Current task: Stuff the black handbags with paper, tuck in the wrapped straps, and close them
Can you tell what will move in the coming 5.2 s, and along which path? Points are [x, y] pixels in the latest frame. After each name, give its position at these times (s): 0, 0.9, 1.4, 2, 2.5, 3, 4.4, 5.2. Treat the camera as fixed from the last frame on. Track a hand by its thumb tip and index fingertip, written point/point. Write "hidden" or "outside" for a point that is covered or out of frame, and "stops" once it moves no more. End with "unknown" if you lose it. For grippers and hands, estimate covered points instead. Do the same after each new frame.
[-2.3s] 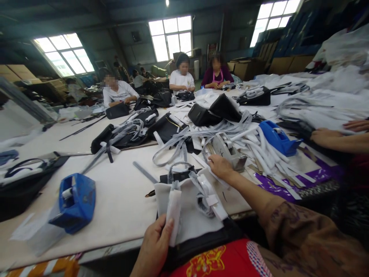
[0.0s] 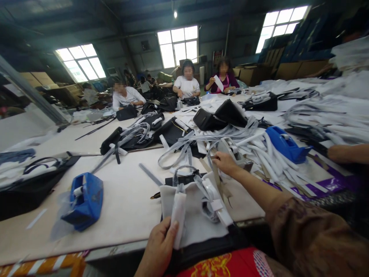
brown and white paper strip: hidden [234, 193] [237, 184] [242, 195] [237, 184] [237, 185] [244, 192] [260, 193]
right hand: [214, 161]/[213, 161] [228, 202]/[218, 198] [238, 187]/[239, 191] [230, 183]/[230, 187] [220, 172]/[220, 174] [222, 166]/[221, 174] [260, 192]/[258, 187] [249, 184]/[253, 189]

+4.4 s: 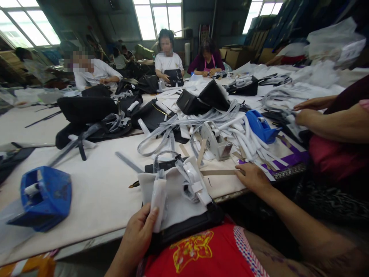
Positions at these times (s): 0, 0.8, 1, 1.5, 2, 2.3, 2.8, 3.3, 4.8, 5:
black bag with white foam sheet and wrapped straps: [177, 200] [177, 201] [177, 200] [177, 201] [178, 201] [177, 202] [170, 204] [169, 205] [158, 206] [161, 204]
brown and white paper strip: [222, 172] [236, 172] [233, 174] [223, 177] [223, 171] [208, 169] [171, 218] [166, 216] [164, 232] [166, 224]
left hand: [159, 208]/[162, 205] [158, 208]/[162, 206] [157, 209]/[163, 207] [157, 210]/[162, 207] [157, 210]/[162, 206] [156, 211]/[162, 211] [148, 212]/[157, 216] [144, 214]/[148, 202] [150, 226]/[153, 225] [150, 226]/[153, 222]
right hand: [236, 170]/[235, 166] [227, 165]/[230, 169] [219, 161]/[222, 164] [209, 161]/[209, 162] [211, 161]/[212, 158] [206, 161]/[199, 160] [159, 218]/[167, 222] [171, 221]/[172, 227] [150, 228]/[158, 226] [158, 219]/[167, 223]

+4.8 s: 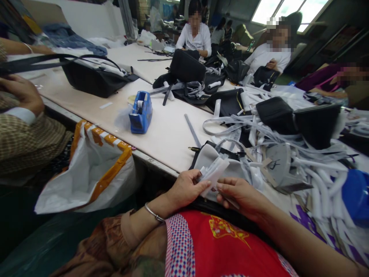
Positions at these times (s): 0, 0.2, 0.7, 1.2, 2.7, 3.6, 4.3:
black bag with white foam sheet and wrapped straps: [224, 175] [224, 176] [224, 178] [223, 186] [221, 184] [225, 179] [228, 187]
brown and white paper strip: [222, 196] [219, 193] [224, 193] [203, 175] [201, 176] [208, 180] [210, 174]
left hand: [210, 183]/[205, 184] [210, 183]/[206, 182] [209, 180]/[208, 181] [213, 184]/[206, 186] [212, 183]/[206, 189] [213, 184]/[209, 189] [214, 178]/[210, 175]
right hand: [214, 184]/[213, 188] [216, 184]/[219, 193] [222, 200]/[214, 183] [210, 178]/[207, 182] [206, 177]/[208, 181] [215, 186]/[214, 187] [310, 173]/[307, 175]

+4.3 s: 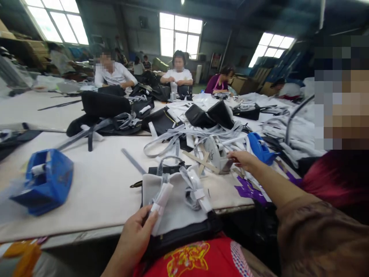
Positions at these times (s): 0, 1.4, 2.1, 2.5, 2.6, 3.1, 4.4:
black bag with white foam sheet and wrapped straps: [178, 209] [171, 208] [169, 207] [170, 206] [170, 207] [171, 206] [179, 208]
brown and white paper strip: [156, 209] [152, 213] [153, 212] [153, 212] [152, 213] [150, 213] [154, 207]
left hand: [158, 212]/[160, 207] [154, 217]/[157, 216] [152, 218]/[155, 218] [152, 217]/[157, 214] [152, 216]/[158, 214] [148, 215]/[159, 213] [147, 210]/[141, 207]
right hand: [228, 153]/[228, 156] [155, 216]/[164, 225] [153, 212]/[165, 218] [156, 217]/[163, 221] [155, 217]/[164, 222] [154, 214]/[160, 222] [207, 187]/[198, 193]

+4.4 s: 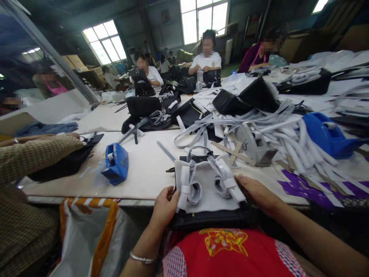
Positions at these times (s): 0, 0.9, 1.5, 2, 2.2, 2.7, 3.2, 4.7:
black bag with white foam sheet and wrapped straps: [208, 192] [152, 169] hidden hidden hidden hidden hidden hidden
brown and white paper strip: [185, 189] [165, 162] hidden hidden hidden hidden hidden hidden
black handbag with gold buckle: hidden hidden [233, 188] [209, 182] [209, 181] [207, 183] [208, 186] [209, 183]
left hand: [180, 190]/[175, 187] [144, 159]/[140, 160] [192, 161]/[189, 168] [177, 175]/[182, 180] [173, 175]/[174, 177] [194, 201]/[197, 182] [192, 175]/[193, 172] [198, 162]/[199, 160]
right hand: [237, 176]/[228, 181] [224, 168]/[216, 173] [267, 165]/[247, 169] [225, 168]/[221, 168] [221, 166]/[221, 159] [210, 160]/[208, 161] [210, 167]/[210, 168] [206, 167]/[209, 169]

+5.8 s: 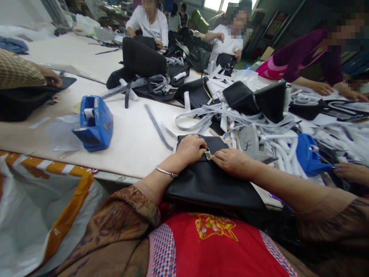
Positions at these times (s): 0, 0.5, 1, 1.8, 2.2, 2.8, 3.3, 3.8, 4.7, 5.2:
left hand: [205, 150]/[205, 149] [204, 150]/[204, 149] [204, 150]/[204, 149] [204, 150]/[205, 149] [204, 150]/[204, 149] [205, 150]/[205, 149] [204, 150]/[205, 149] [206, 151]/[205, 149] [211, 159]/[207, 156] [207, 158]/[208, 155]
right hand: [218, 162]/[214, 161] [215, 161]/[215, 162] [211, 154]/[213, 156] [216, 159]/[211, 159] [215, 160]/[213, 160] [215, 157]/[212, 158] [214, 161]/[212, 161] [223, 152]/[222, 153] [232, 166]/[229, 169] [230, 165]/[227, 168]

